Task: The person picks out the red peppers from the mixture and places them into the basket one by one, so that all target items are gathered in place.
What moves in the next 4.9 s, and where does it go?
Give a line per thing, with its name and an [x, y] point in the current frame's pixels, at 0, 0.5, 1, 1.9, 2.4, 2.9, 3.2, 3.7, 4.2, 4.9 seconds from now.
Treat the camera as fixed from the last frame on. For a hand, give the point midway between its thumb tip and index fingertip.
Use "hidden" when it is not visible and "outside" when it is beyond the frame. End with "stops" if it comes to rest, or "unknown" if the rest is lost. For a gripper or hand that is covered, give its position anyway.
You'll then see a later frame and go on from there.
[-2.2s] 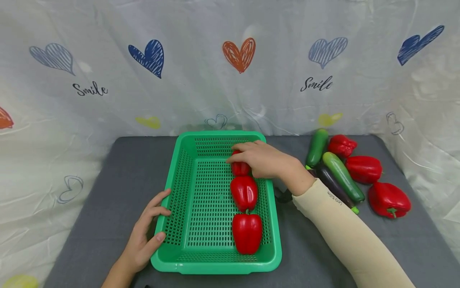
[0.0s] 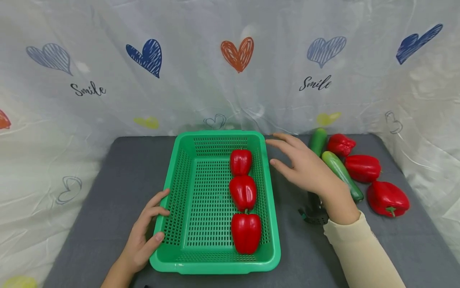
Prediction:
red bell pepper: [388, 199] [388, 199] [388, 199] [385, 197] [384, 196] [384, 201] [388, 202] [393, 207] [394, 207] [398, 208]
right hand: [268, 154] [293, 154] [322, 157] [363, 173] [373, 183] [384, 191] [391, 197] [391, 204] [388, 203] [400, 200]

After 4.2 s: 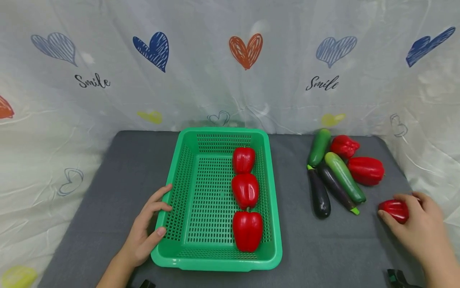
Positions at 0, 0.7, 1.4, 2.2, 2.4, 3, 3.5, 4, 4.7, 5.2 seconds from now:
red bell pepper: [397, 211] [401, 212] [400, 208] [390, 194] [385, 191] [371, 182] [360, 174] [349, 170] [331, 167] [319, 168]
right hand: [391, 207] [402, 204] [403, 203] [390, 194] [386, 191] [369, 185] [356, 179] [344, 174] [322, 171] [313, 173]

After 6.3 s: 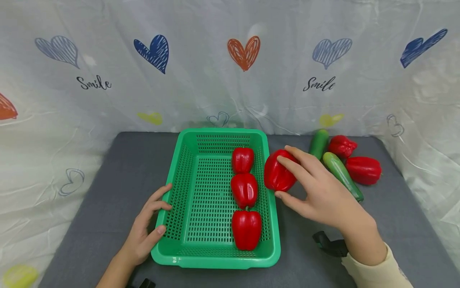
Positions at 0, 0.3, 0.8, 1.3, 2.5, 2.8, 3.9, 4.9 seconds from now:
red bell pepper: [281, 170] [272, 172] [256, 177] [247, 178] [228, 193] [223, 201] [216, 219] [217, 227]
right hand: [277, 177] [267, 179] [251, 186] [240, 185] [222, 201] [217, 210] [209, 228] [211, 234]

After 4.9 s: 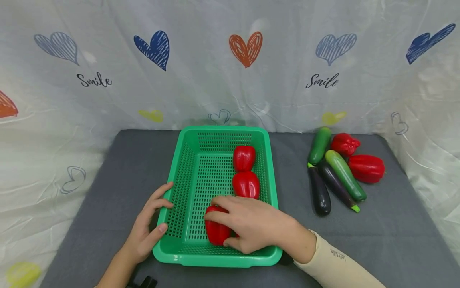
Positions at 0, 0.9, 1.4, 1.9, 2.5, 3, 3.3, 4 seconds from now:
right hand: [213, 233] [210, 230] [210, 223] [219, 204] [259, 162] [301, 137] [329, 126] [374, 129]

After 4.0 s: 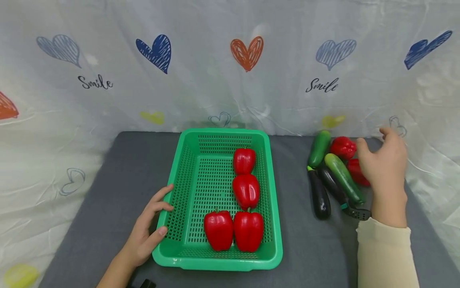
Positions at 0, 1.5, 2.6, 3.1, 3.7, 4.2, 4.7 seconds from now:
red bell pepper: [359, 172] [370, 169] [389, 144] [381, 136] [367, 137] [355, 134] [327, 132]
right hand: [373, 133] [376, 157] [384, 139] [372, 130] [357, 131] [342, 130] [315, 130]

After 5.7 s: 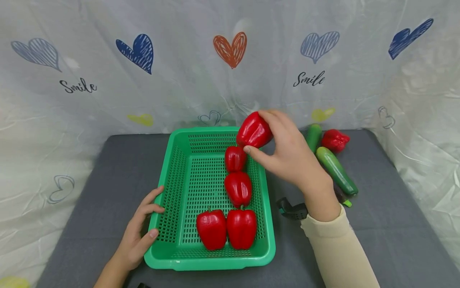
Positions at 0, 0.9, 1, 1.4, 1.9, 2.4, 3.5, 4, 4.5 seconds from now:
red bell pepper: [255, 131] [231, 138] [228, 140] [221, 145] [210, 159] [209, 172] [211, 189] stops
right hand: [250, 133] [226, 141] [223, 142] [214, 148] [203, 159] [201, 174] [204, 190] stops

